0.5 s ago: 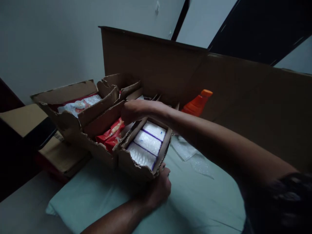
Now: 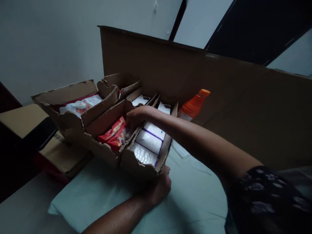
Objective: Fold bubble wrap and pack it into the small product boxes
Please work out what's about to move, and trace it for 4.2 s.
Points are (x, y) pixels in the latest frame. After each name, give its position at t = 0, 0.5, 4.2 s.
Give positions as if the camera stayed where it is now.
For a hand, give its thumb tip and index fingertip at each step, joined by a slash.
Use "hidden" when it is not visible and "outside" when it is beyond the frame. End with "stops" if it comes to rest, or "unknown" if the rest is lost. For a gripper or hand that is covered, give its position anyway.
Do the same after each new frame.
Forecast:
small bubble wrap piece: (128, 132) (172, 92) (206, 177)
right hand: (135, 128)/(133, 129) (175, 100)/(175, 99) (214, 117)/(207, 110)

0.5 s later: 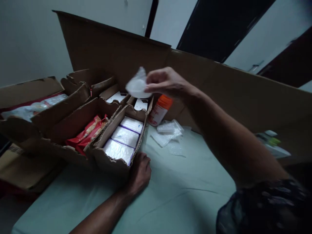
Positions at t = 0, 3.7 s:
small bubble wrap piece: (137, 84) (174, 159)
right hand: (143, 93)/(144, 92) (178, 106)/(173, 100)

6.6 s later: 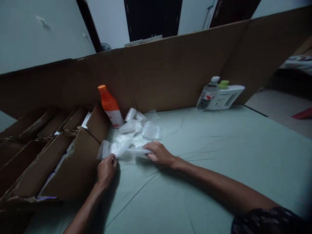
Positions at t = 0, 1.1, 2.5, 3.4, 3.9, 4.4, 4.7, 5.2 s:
large bubble wrap sheet: (128, 151) (136, 118) stops
left hand: (114, 158)/(116, 160) (185, 180)/(183, 171) (216, 219)/(210, 208) (213, 200)/(205, 196) (211, 200)/(204, 195) (213, 198)/(207, 197) (214, 198)/(206, 196) (217, 199)/(207, 195)
right hand: (147, 153)/(141, 152) (172, 113)/(170, 114) (179, 125)/(174, 122) (179, 126)/(175, 124) (178, 125)/(174, 123) stops

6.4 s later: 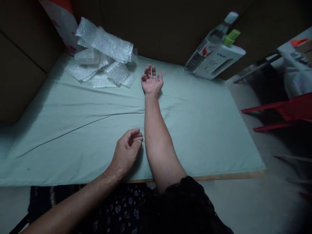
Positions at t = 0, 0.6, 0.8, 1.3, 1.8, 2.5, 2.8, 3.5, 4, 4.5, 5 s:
small cardboard box of white and purple packs: (19, 81) (19, 81) (19, 81) (19, 81) (19, 81) (19, 81) (19, 81) (19, 81) (19, 81) (19, 81) outside
left hand: (142, 139)/(143, 132) (142, 146)/(151, 140) (143, 146)/(152, 139) (145, 144)/(154, 140) (143, 149)/(152, 140) (141, 152)/(150, 141) (143, 150)/(150, 139) (143, 148)/(151, 137) (143, 146)/(148, 135) (120, 150)/(128, 139) outside
right hand: (158, 72)/(154, 68) (158, 72)/(153, 68) (157, 72)/(153, 68) (157, 71)/(152, 67) (157, 72)/(152, 68) (157, 72)/(152, 68) (157, 72)/(152, 68) (156, 70)/(151, 66) (152, 66)/(147, 64) (137, 54)/(133, 58) (105, 56)/(101, 52)

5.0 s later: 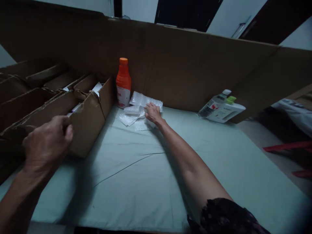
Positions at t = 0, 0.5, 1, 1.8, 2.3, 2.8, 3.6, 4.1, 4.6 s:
small cardboard box of white and purple packs: (68, 124) (107, 163) (111, 165) (143, 144) (150, 140) (152, 121) (155, 123) stops
large bubble wrap sheet: (147, 102) (166, 122) (166, 122) (171, 120) (190, 171) (175, 179) (146, 195) (152, 181) (149, 178)
left hand: (75, 125)/(66, 118) (75, 199)/(83, 193) (103, 182)/(97, 182) (133, 157)/(122, 154) (135, 155)/(126, 150) (135, 138)/(127, 130) (134, 186)/(132, 188) (130, 194)/(119, 180) (147, 174)/(142, 156)
right hand: (145, 112)/(144, 109) (176, 129)/(171, 125) (158, 179)/(156, 153) (169, 124)/(167, 116) (189, 147)/(185, 145) unknown

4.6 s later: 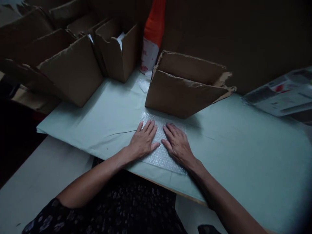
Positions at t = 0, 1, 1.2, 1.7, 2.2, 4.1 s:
large bubble wrap sheet: (161, 143) (161, 143) (160, 143) (159, 143) (158, 143) (181, 85)
left hand: (159, 141)/(157, 125) (136, 167)/(146, 151) (136, 155)/(141, 152) (141, 135)/(138, 133) (150, 146)/(156, 136) (163, 76)/(165, 77)
right hand: (163, 139)/(162, 127) (179, 174)/(168, 162) (182, 166)/(174, 161) (179, 144)/(178, 145) (167, 152)/(165, 140) (212, 78)/(205, 82)

